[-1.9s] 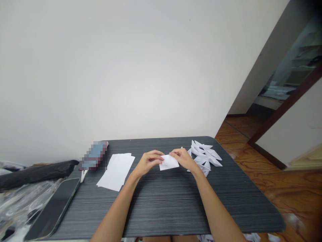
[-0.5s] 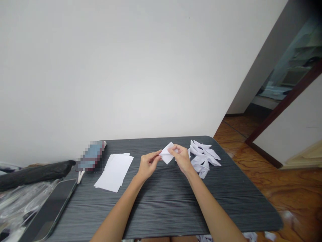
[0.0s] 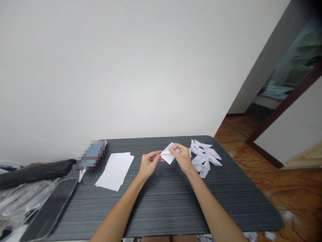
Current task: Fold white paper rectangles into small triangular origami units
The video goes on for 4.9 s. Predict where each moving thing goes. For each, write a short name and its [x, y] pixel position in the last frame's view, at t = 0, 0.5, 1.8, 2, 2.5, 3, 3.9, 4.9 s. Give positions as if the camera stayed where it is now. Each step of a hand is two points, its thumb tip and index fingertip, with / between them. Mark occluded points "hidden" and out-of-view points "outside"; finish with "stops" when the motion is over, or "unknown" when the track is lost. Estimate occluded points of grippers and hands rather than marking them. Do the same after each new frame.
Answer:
left hand: [161, 155]/[164, 152] [162, 157]/[164, 157] [162, 157]/[165, 154] [163, 156]/[163, 153] [163, 158]/[162, 157] [163, 155]/[164, 157] [166, 158]/[165, 164] [161, 159]/[164, 151]
right hand: [169, 149]/[172, 152] [168, 150]/[170, 152] [170, 149]/[173, 152] [171, 148]/[174, 151] [170, 149]/[172, 152] [170, 150]/[172, 153] [167, 151]/[171, 154] [168, 152]/[165, 152]

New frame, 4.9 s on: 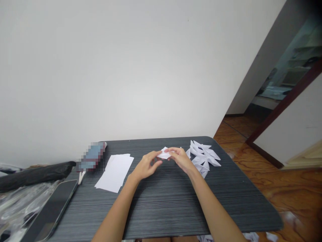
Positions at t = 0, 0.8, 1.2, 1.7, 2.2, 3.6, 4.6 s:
white folded paper sheet: [165, 154] [167, 162] [168, 162] [166, 161] [165, 162] [159, 167] [162, 165]
left hand: [161, 160]/[163, 152] [158, 153]/[161, 161] [160, 157]/[163, 158] [161, 158]/[163, 159] [162, 158]/[164, 164] [158, 160]/[158, 156] [163, 167]/[164, 166]
right hand: [168, 153]/[164, 152] [166, 158]/[160, 156] [166, 160]/[163, 160] [168, 155]/[164, 156] [164, 156]/[161, 159] [162, 163]/[161, 159] [164, 166]/[161, 166]

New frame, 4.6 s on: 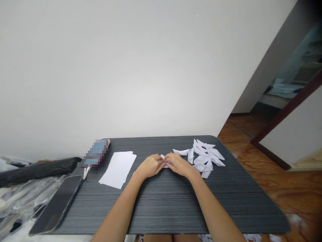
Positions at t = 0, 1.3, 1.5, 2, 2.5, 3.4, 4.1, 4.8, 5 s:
left hand: [165, 165]/[166, 164] [162, 165]/[166, 166] [163, 164]/[163, 167] [160, 166]/[161, 168] [155, 163]/[157, 161] [156, 166]/[157, 165] [155, 167]/[159, 163] [156, 173]/[156, 174] [159, 170]/[156, 166]
right hand: [167, 164]/[164, 164] [169, 163]/[167, 165] [170, 162]/[169, 165] [172, 163]/[171, 166] [172, 161]/[171, 161] [171, 166]/[169, 166] [171, 165]/[168, 162] [173, 172]/[171, 171] [166, 166]/[167, 162]

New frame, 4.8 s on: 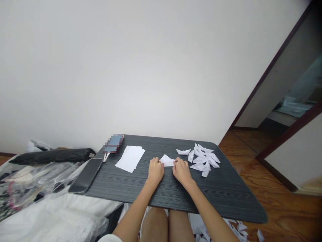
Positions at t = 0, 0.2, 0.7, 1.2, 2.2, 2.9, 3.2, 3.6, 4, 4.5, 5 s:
white folded paper sheet: [167, 161] [166, 161] [166, 158] [168, 160] [167, 160] [167, 160] [170, 153] [167, 154] [166, 157] [166, 161] [168, 161]
left hand: [162, 164]/[161, 165] [164, 163]/[161, 160] [162, 159]/[164, 160] [164, 160]/[163, 163] [163, 159]/[161, 158] [160, 158]/[160, 159] [160, 154]/[160, 152] [161, 153]/[164, 157] [160, 155]/[161, 154] [161, 156]/[162, 156] [161, 156]/[163, 157]
right hand: [175, 165]/[173, 164] [170, 160]/[171, 158] [171, 159]/[170, 160] [173, 160]/[172, 163] [172, 161]/[173, 161] [170, 161]/[171, 159] [174, 155]/[173, 154] [172, 157]/[171, 157] [175, 158]/[172, 152] [175, 161]/[172, 159] [176, 159]/[175, 159]

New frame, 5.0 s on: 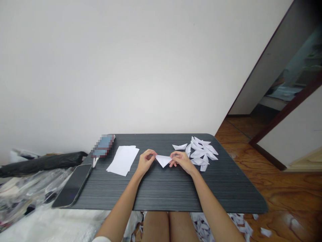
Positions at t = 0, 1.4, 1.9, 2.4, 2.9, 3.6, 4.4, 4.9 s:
white folded paper sheet: [163, 160] [164, 154] [164, 158] [162, 159] [166, 156] [164, 150] stops
left hand: [156, 155]/[157, 156] [156, 156]/[157, 156] [156, 160]/[157, 163] [156, 167]/[158, 165] [167, 159]/[164, 157] [164, 149]/[166, 149] [167, 150]/[168, 149] [160, 146]/[162, 143]
right hand: [172, 157]/[171, 157] [172, 155]/[172, 155] [173, 159]/[171, 161] [172, 167]/[169, 168] [176, 158]/[173, 156] [165, 148]/[164, 155] [168, 149]/[166, 152] [169, 145]/[165, 145]

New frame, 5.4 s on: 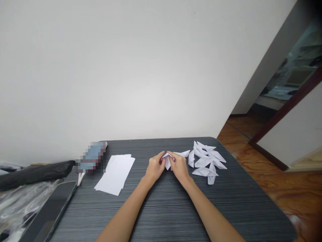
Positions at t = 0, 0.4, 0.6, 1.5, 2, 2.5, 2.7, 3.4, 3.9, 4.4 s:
white folded paper sheet: [167, 161] [164, 156] [164, 157] [165, 161] [164, 163] [166, 165] stops
left hand: [164, 158]/[166, 152] [160, 155]/[163, 150] [162, 155]/[164, 154] [162, 155]/[164, 150] [161, 158]/[163, 149] [163, 169]/[167, 166] [162, 168]/[166, 166] [159, 163]/[160, 165] stops
right hand: [170, 156]/[166, 152] [169, 155]/[164, 153] [170, 157]/[164, 156] [168, 159]/[168, 158] [168, 160]/[167, 158] [170, 169]/[167, 166] [170, 168]/[166, 167] [171, 164]/[170, 166] [168, 163]/[169, 167] [168, 165]/[170, 167]

